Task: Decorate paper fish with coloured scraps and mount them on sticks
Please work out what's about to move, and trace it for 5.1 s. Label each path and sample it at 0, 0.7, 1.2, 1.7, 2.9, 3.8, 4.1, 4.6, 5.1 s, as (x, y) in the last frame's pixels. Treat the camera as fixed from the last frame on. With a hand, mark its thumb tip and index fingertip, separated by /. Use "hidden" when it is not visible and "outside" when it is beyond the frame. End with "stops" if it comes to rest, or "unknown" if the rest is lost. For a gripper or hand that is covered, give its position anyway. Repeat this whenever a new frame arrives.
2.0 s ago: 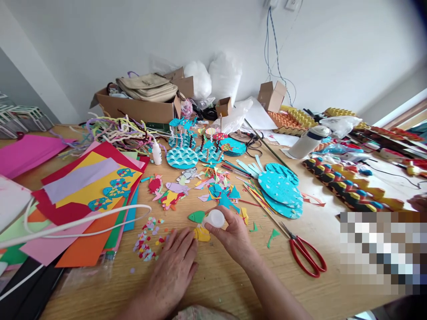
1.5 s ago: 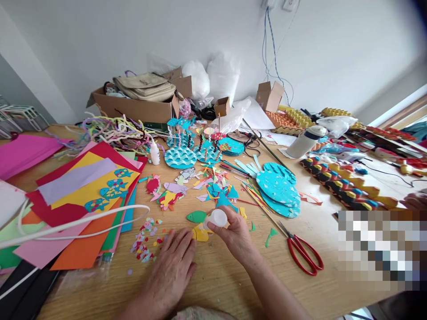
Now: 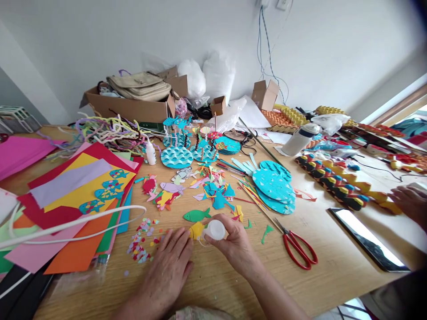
small translucent glue bottle: (214, 230) (211, 229) (215, 230) (212, 222) (215, 217) (218, 226) (219, 230) (216, 231) (217, 226)
right hand: (203, 233)/(207, 232) (201, 232)/(204, 231) (205, 233)/(209, 232) (201, 227)/(204, 224) (204, 221)/(208, 219) (208, 232)/(212, 229) (208, 234)/(211, 232) (204, 234)/(208, 233) (207, 230)/(211, 230)

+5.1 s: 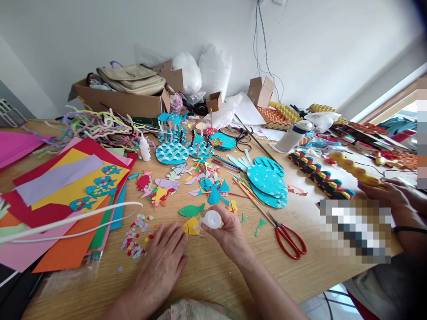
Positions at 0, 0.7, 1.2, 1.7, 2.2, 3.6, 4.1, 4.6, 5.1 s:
small translucent glue bottle: (211, 220) (204, 214) (202, 212) (205, 209) (206, 210) (211, 224) (204, 225) stops
right hand: (202, 224)/(206, 224) (195, 217)/(199, 217) (192, 215)/(198, 216) (196, 212)/(202, 214) (197, 212)/(201, 213) (202, 228)/(207, 228) (194, 228)/(199, 227) (195, 229)/(200, 226) (194, 229)/(199, 230)

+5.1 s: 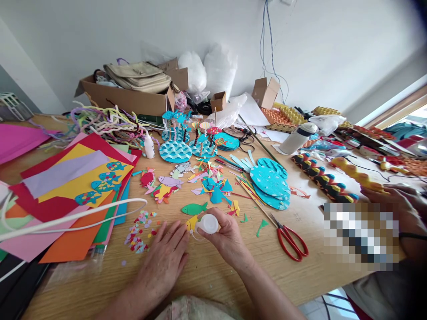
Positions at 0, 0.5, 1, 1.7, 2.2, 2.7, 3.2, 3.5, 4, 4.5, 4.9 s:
small translucent glue bottle: (208, 224) (214, 219) (211, 209) (202, 211) (207, 209) (215, 221) (209, 220) (206, 221) (201, 211) (211, 218) (206, 220)
right hand: (197, 227)/(203, 228) (205, 221)/(210, 221) (201, 212)/(206, 213) (191, 214)/(196, 214) (200, 212)/(204, 213) (204, 223)/(210, 223) (199, 224)/(205, 226) (195, 225)/(202, 226) (191, 215)/(198, 216) (201, 220)/(207, 221) (196, 223)/(201, 223)

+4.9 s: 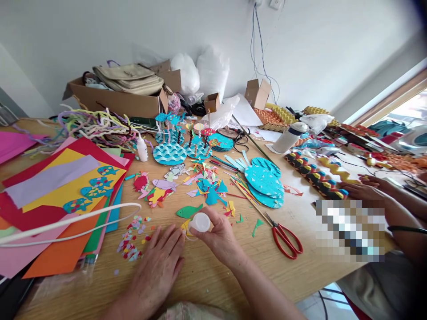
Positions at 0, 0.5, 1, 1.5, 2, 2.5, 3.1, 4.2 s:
small translucent glue bottle: (200, 223) (203, 209) (208, 219) (202, 223) (207, 222) (204, 223) (200, 214) (200, 212)
right hand: (190, 227)/(196, 226) (194, 212)/(199, 213) (198, 223)/(205, 224) (193, 226)/(198, 227) (197, 225)/(202, 224) (193, 226)/(197, 225) (189, 219)/(194, 216) (192, 217)/(196, 215)

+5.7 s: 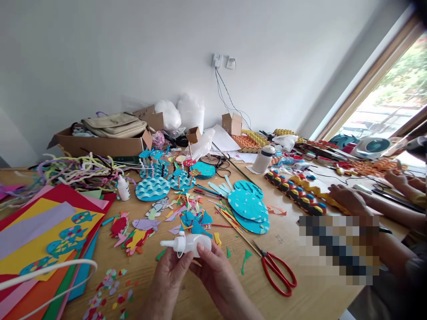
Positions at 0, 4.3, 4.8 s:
small translucent glue bottle: (190, 244) (205, 176) (205, 176)
right hand: (199, 246)/(194, 239) (222, 202)/(220, 202) (212, 203)/(213, 200)

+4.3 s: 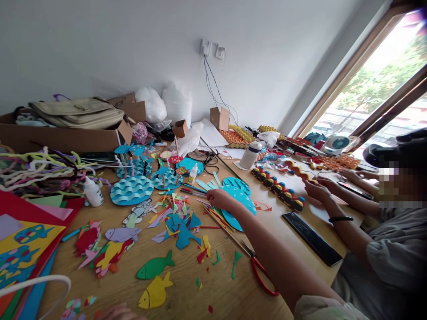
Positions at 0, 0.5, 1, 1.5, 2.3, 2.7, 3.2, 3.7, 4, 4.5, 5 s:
thin lavender paper strip: hidden hidden hidden hidden (167, 282) (167, 260) (161, 273) (167, 265) (162, 281) (162, 286) (157, 295)
right hand: (210, 201)/(208, 201) (200, 202)/(201, 198) (197, 201)/(198, 197) (198, 193)/(199, 196) (152, 264)/(158, 259) (180, 271)/(178, 280) (177, 285)/(173, 293) (182, 275)/(177, 283) (176, 282)/(171, 289) (177, 295)/(170, 302) (173, 311)/outside

